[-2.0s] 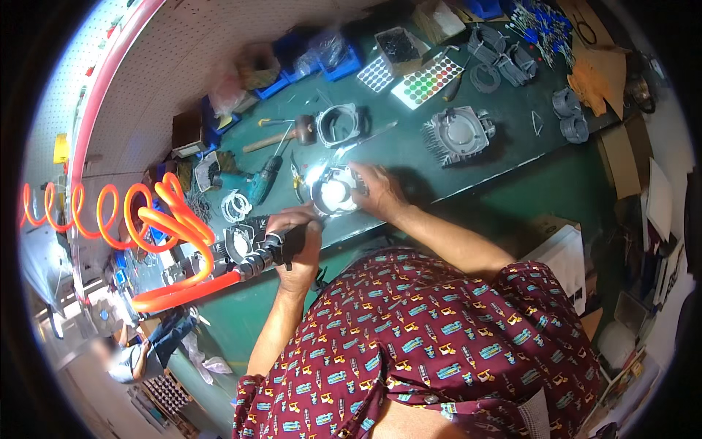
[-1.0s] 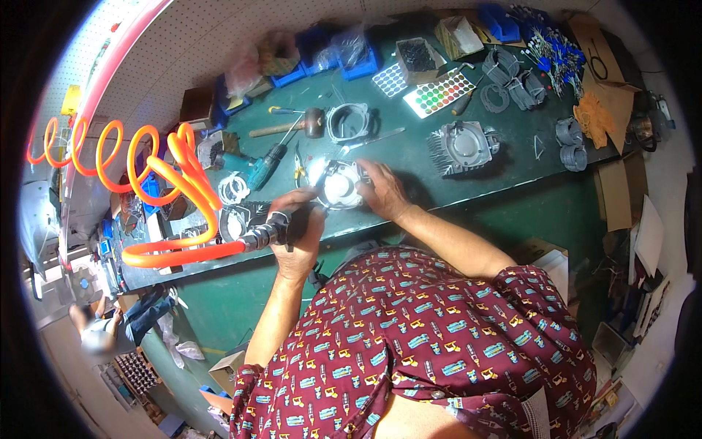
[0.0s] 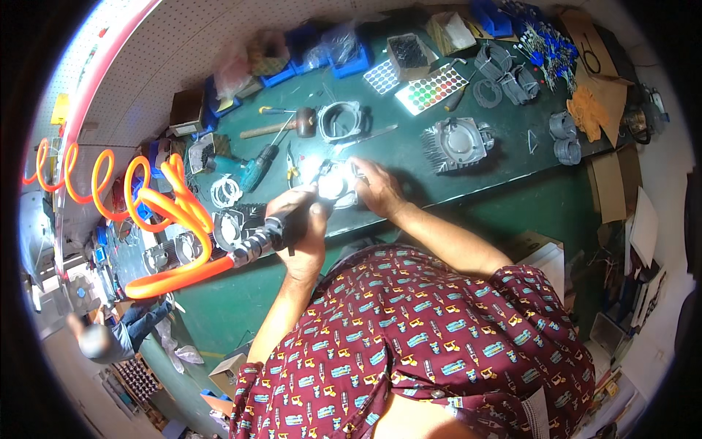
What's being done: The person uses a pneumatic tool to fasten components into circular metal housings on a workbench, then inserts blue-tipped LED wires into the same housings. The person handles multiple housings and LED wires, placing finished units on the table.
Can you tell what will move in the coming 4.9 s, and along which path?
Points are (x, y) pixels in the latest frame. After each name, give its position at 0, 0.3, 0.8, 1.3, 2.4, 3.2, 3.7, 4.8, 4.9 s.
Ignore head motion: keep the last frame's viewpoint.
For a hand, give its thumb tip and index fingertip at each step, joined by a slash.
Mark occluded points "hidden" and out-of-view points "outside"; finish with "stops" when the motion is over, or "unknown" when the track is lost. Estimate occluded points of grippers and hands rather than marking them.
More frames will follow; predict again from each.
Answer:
black pneumatic screwdriver with orange hose: (285, 228) (321, 215) (312, 196) (315, 192) (267, 210) (271, 184) (279, 171) (272, 178) (267, 177)
finned metal housing with white center: (337, 183) (340, 178) (339, 178) (342, 176) (342, 179) (345, 176) (349, 168) (336, 173) (337, 173)
left hand: (318, 206)/(302, 196) (353, 200)/(347, 189) (347, 190)/(342, 177) (349, 185)/(335, 176) (297, 192)/(280, 178) (304, 174)/(292, 160) (310, 173)/(289, 145) (303, 165)/(292, 152) (299, 163)/(289, 154)
right hand: (358, 181)/(356, 160) (355, 181)/(353, 160) (351, 176)/(350, 157) (353, 173)/(351, 154) (363, 173)/(360, 153) (368, 171)/(363, 149) (307, 194)/(293, 162) (346, 165)/(338, 137) (353, 168)/(345, 145)

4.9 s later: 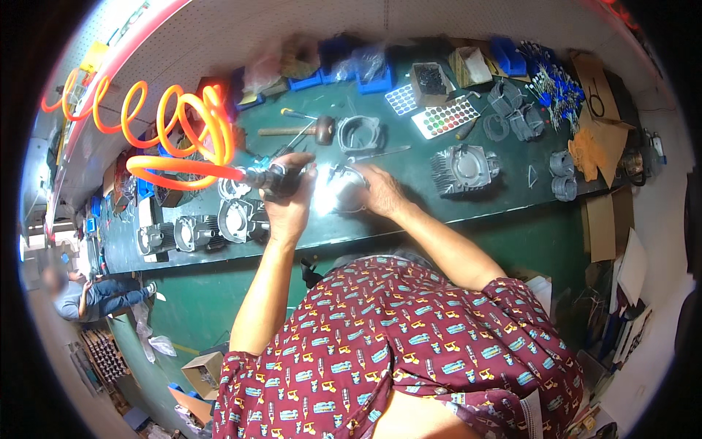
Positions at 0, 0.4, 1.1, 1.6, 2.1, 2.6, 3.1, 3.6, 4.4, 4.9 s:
black pneumatic screwdriver with orange hose: (281, 179) (224, 193) (270, 224) (303, 222) (243, 221) (239, 230) (251, 230) (244, 227) (262, 219) (291, 193)
finned metal housing with white center: (343, 190) (344, 192) (345, 190) (345, 191) (344, 189) (341, 191) (352, 192) (367, 185) stops
left hand: (314, 171)/(306, 161) (270, 171)/(256, 156) (297, 207)/(284, 198) (332, 215)/(322, 198) (297, 197)/(279, 182) (268, 214)/(256, 202) (281, 217)/(266, 208) (280, 217)/(266, 209) (291, 212)/(278, 201) (276, 199)/(280, 197)
right hand: (360, 187)/(355, 164) (362, 185)/(355, 165) (362, 184)/(358, 165) (363, 184)/(357, 166) (363, 182)/(357, 164) (343, 201)/(338, 194) (349, 203)/(353, 199) (352, 194)/(352, 184) (382, 144)/(388, 129) (317, 215)/(326, 215)

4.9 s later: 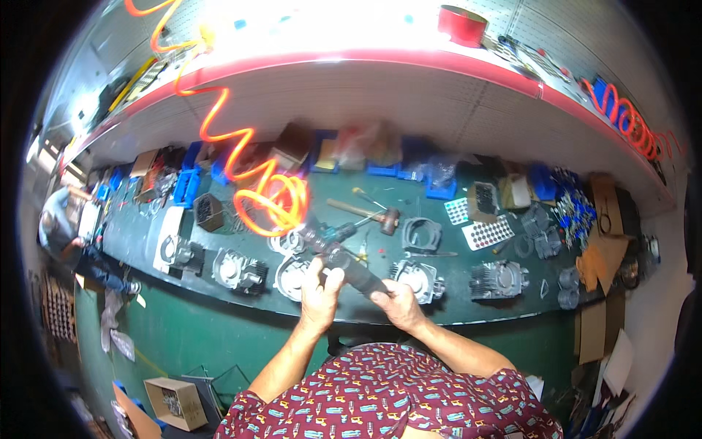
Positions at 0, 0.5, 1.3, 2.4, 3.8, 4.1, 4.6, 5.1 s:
black pneumatic screwdriver with orange hose: (351, 269) (322, 275) (141, 262) (117, 246) (123, 241) (122, 241) (122, 248) (118, 249)
left hand: (340, 272)/(340, 270) (314, 288)/(316, 294) (140, 251)/(140, 242) (123, 242)/(127, 242) (131, 239)/(133, 235) (129, 238)/(133, 237) (131, 247)/(133, 242) (126, 246)/(128, 241)
right hand: (370, 295)/(371, 295) (350, 300)/(351, 288) (168, 255)/(170, 251) (231, 166)/(231, 166) (228, 135)/(231, 133) (231, 150)/(231, 150) (231, 161)/(234, 162) (213, 154)/(213, 155)

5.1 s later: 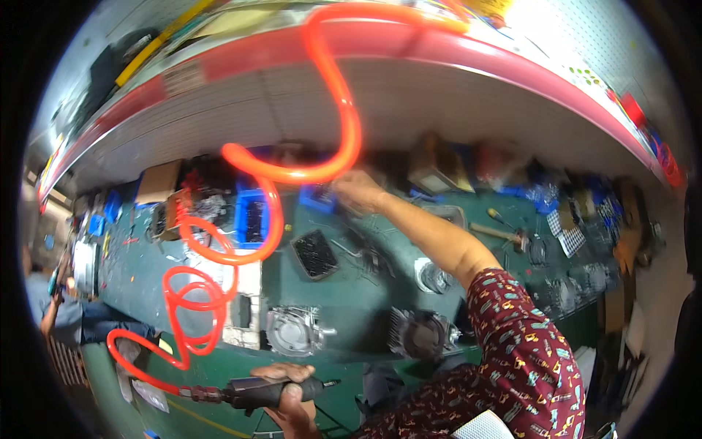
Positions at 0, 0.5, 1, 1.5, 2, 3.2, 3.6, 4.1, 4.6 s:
black pneumatic screwdriver with orange hose: (269, 393) (477, 377) (580, 336) (588, 314) (602, 300) (578, 281) (570, 285) (568, 283) (580, 293)
left hand: (296, 386)/(277, 369) (474, 377)/(476, 362) (589, 324)/(584, 311) (596, 301)/(589, 292) (607, 286)/(601, 281) (582, 276)/(581, 265) (573, 278)/(574, 270) (573, 275)/(572, 277) (586, 278)/(580, 270)
right hand: (336, 187)/(336, 190) (531, 308)/(525, 302) (575, 317)/(573, 313) (586, 307)/(582, 302) (575, 294)/(570, 290) (551, 280)/(550, 268) (548, 280)/(545, 270) (544, 281)/(543, 270) (558, 277)/(554, 270)

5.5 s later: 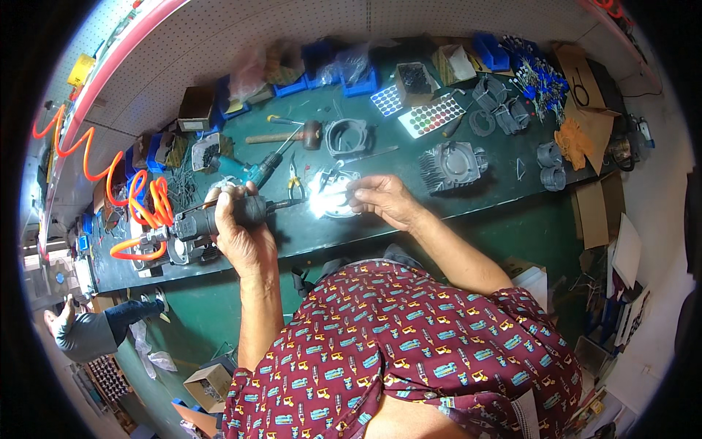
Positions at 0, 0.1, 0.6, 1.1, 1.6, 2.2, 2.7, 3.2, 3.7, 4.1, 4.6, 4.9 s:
black pneumatic screwdriver with orange hose: (216, 218) (215, 219) (227, 233) (265, 231) (282, 236) (272, 238) (263, 236) (211, 225) (245, 176) (299, 145) (284, 166) (280, 171)
finned metal housing with white center: (338, 193) (338, 193) (338, 193) (338, 193) (337, 196) (325, 200) (320, 201) (306, 195) (265, 204) stops
finned metal housing with white center: (453, 166) (453, 166) (453, 166) (453, 166) (453, 166) (453, 166) (453, 166) (453, 166) (453, 166) (425, 170) (359, 189) (351, 188)
left hand: (225, 196)/(218, 190) (224, 197)/(217, 189) (249, 212)/(233, 203) (292, 215)/(275, 207) (319, 219)/(305, 209) (308, 220)/(296, 217) (297, 220)/(289, 219) (245, 204)/(235, 194) (270, 161)/(260, 149) (330, 131)/(318, 116) (319, 153)/(316, 149) (311, 158)/(311, 155)
right hand: (358, 195)/(348, 189) (357, 197)/(347, 192) (339, 210)/(329, 207) (343, 205)/(327, 199) (353, 188)/(345, 174) (340, 191)/(332, 176) (333, 194)/(325, 178) (316, 188)/(315, 172) (381, 184)/(384, 171) (451, 161)/(458, 148) (377, 188)/(385, 165) (366, 190)/(374, 164)

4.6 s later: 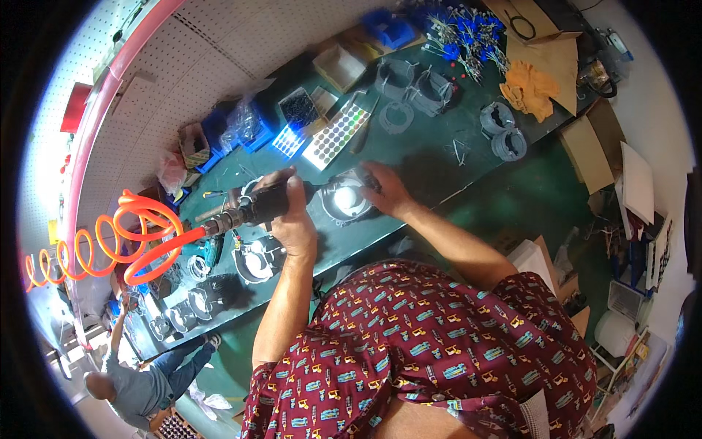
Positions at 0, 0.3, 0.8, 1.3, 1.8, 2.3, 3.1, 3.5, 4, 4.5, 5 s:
black pneumatic screwdriver with orange hose: (264, 204) (262, 210) (254, 210) (261, 190) (257, 180) (248, 250) (300, 269) (279, 258) (255, 260) (264, 249) (243, 257)
finned metal housing with white center: (347, 198) (337, 201) (335, 199) (332, 198) (330, 198) (329, 201) (333, 195) (338, 197) (329, 202) (332, 199) (328, 203)
left hand: (294, 180)/(290, 176) (288, 188)/(287, 185) (282, 184)/(276, 181) (300, 176)/(283, 161) (294, 169)/(282, 160) (279, 226)/(265, 218) (332, 245)/(320, 233) (318, 234)/(301, 229) (296, 234)/(279, 225) (300, 228)/(288, 220) (270, 229)/(254, 223)
right hand: (364, 190)/(365, 164) (354, 195)/(354, 167) (349, 192)/(349, 164) (345, 192)/(344, 163) (341, 192)/(339, 163) (340, 189)/(342, 162) (341, 189)/(342, 161) (339, 193)/(339, 165) (335, 193)/(334, 165) (338, 191)/(338, 167) (340, 191)/(341, 163)

